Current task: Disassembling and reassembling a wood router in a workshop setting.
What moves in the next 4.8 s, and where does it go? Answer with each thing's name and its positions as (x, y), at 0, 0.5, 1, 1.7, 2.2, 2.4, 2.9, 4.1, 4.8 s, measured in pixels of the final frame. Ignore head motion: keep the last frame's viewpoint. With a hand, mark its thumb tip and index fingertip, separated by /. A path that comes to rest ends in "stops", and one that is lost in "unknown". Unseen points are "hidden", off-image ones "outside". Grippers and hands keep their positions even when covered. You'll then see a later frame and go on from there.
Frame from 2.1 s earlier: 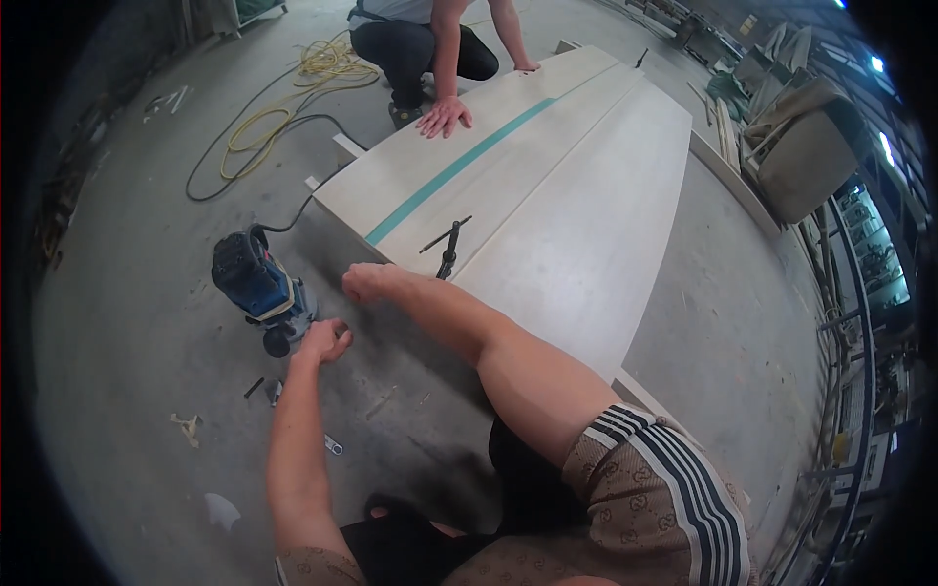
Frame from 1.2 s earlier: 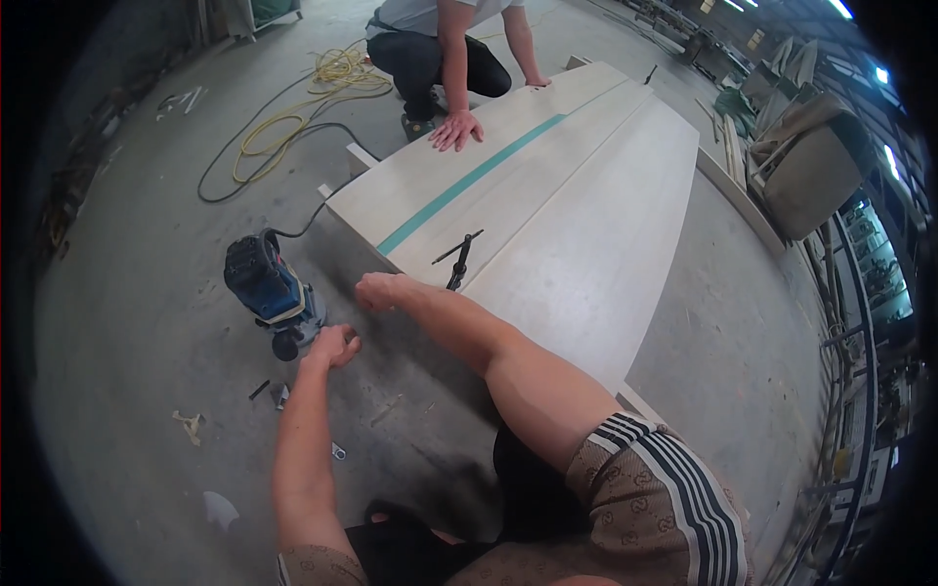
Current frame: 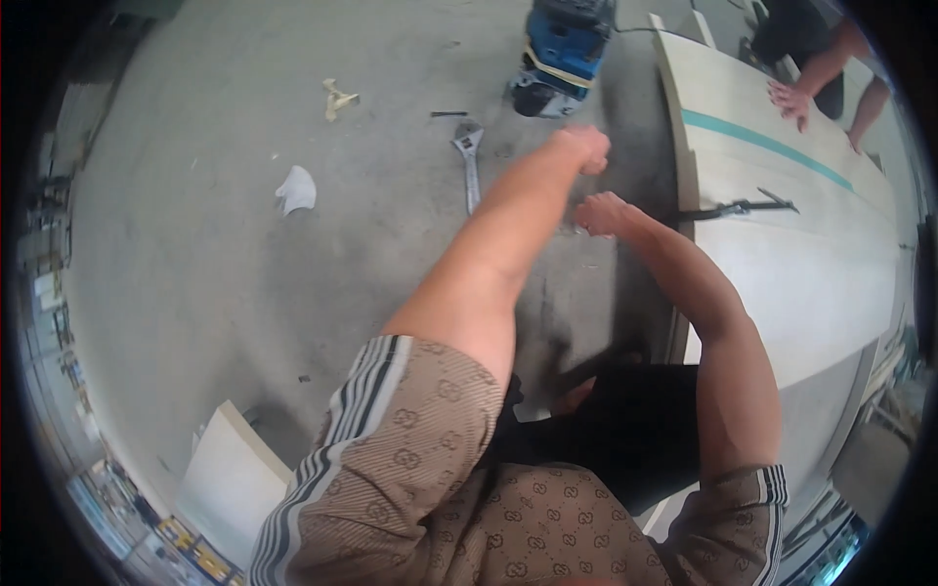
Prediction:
black metal rod: (448, 113) (448, 113) (448, 113) (522, 58) (685, 119) (724, 117) (713, 123) (670, 117) (715, 125)
left hand: (596, 162)/(590, 159) (609, 173)/(604, 168) (441, 117)/(440, 108) (527, 81)/(514, 80) (676, 134)/(682, 110) (689, 151)/(700, 124) (716, 164)/(707, 88) (684, 161)/(670, 80) (719, 191)/(710, 53)
right hand: (593, 229)/(586, 227) (597, 233)/(581, 218) (607, 243)/(598, 235) (567, 100)/(569, 96) (701, 133)/(697, 117) (738, 116)/(724, 104) (711, 113)/(704, 88) (694, 123)/(681, 118) (728, 151)/(718, 130)

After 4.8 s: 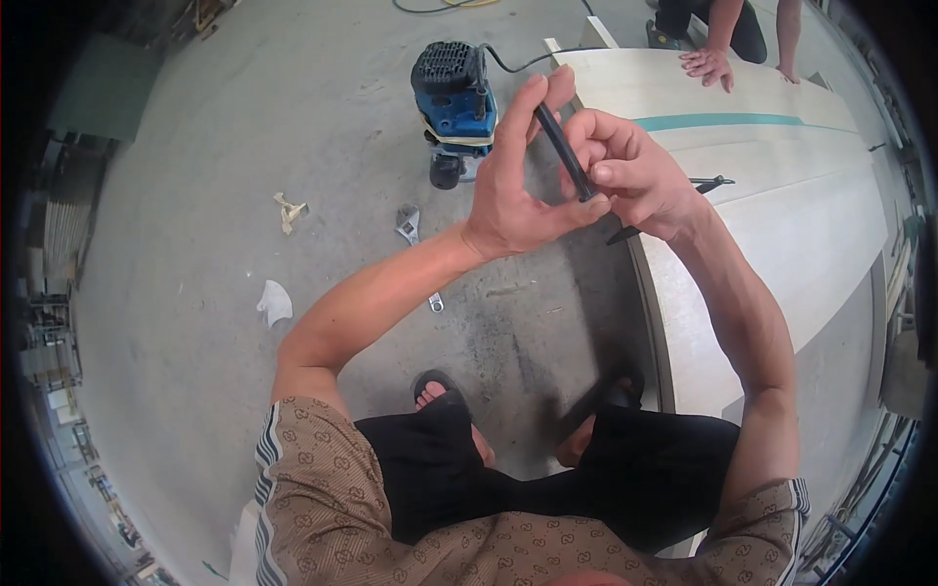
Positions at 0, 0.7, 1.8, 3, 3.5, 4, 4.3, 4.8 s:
black metal rod: (564, 151) (581, 190) (595, 147) (383, 173) (384, 148) stops
left hand: (605, 212)/(535, 77) (593, 189)/(637, 202) (600, 197)/(596, 86) (399, 177)/(380, 165) (418, 213)/(416, 206) (516, 253)/(523, 245) (510, 246)/(510, 240) (511, 253)/(505, 243)
right hand: (589, 170)/(578, 150) (600, 216)/(579, 184) (593, 163)/(578, 153) (576, 266)/(567, 246) (571, 270)/(566, 255) (583, 271)/(579, 257) (583, 274)/(578, 260) (568, 316)/(563, 301)

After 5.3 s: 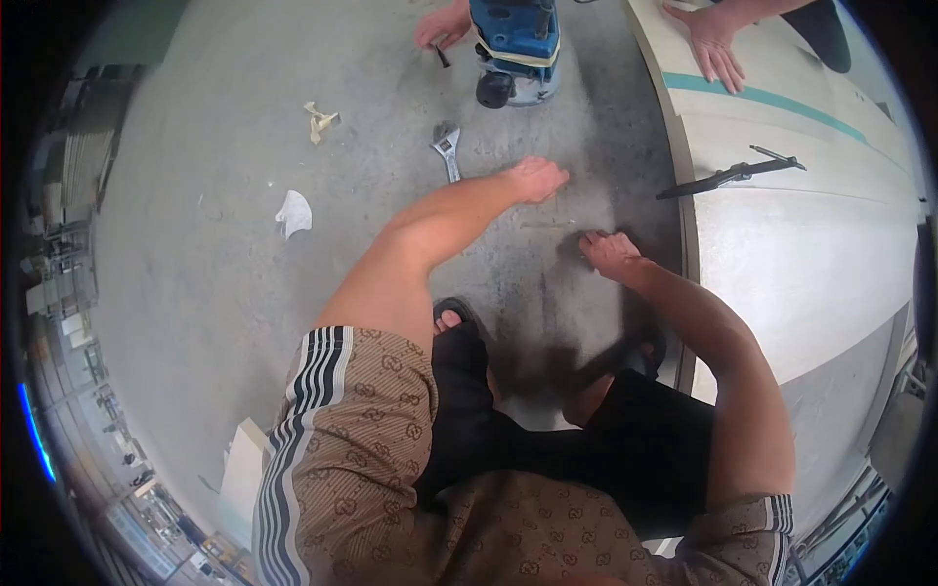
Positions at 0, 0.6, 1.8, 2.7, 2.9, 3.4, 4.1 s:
right hand: (596, 261)/(589, 247) (604, 256)/(596, 247) (596, 278)/(591, 271) (599, 277)/(597, 270) (590, 277)/(588, 271) (567, 285)/(578, 278) (600, 250)/(600, 241)

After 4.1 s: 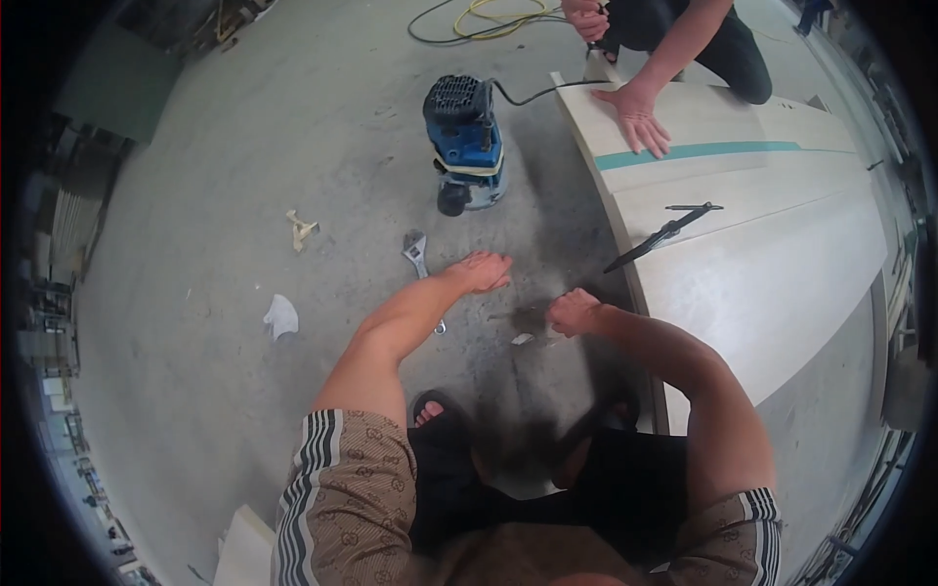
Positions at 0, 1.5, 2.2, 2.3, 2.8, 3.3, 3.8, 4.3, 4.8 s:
left hand: (505, 280)/(500, 267) (499, 274)/(501, 266) (493, 283)/(494, 274) (493, 281)/(494, 271) (487, 240)/(458, 204) (486, 235)/(458, 202) (505, 255)/(500, 244) (519, 267)/(499, 270) (528, 279)/(508, 281)
right hand: (561, 329)/(560, 321) (560, 332)/(558, 326) (558, 337)/(556, 328) (561, 337)/(557, 326) (564, 335)/(557, 324) (573, 338)/(562, 323) (557, 342)/(531, 328) (553, 340)/(534, 325) (555, 343)/(539, 326)

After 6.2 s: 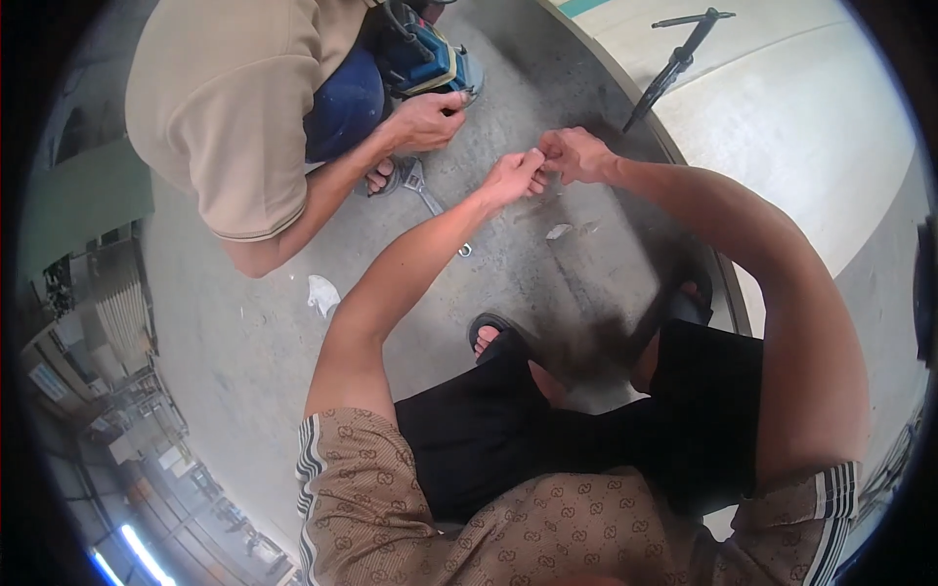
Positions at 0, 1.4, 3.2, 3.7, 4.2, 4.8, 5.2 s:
small metal nut: (541, 157) (517, 119) hidden hidden hidden hidden hidden
left hand: (540, 150)/(550, 171) (568, 196)/(565, 204) (563, 214)/(559, 212) stops
right hand: (540, 165)/(543, 159) (520, 125)/(515, 116) (610, 187)/(593, 178) stops

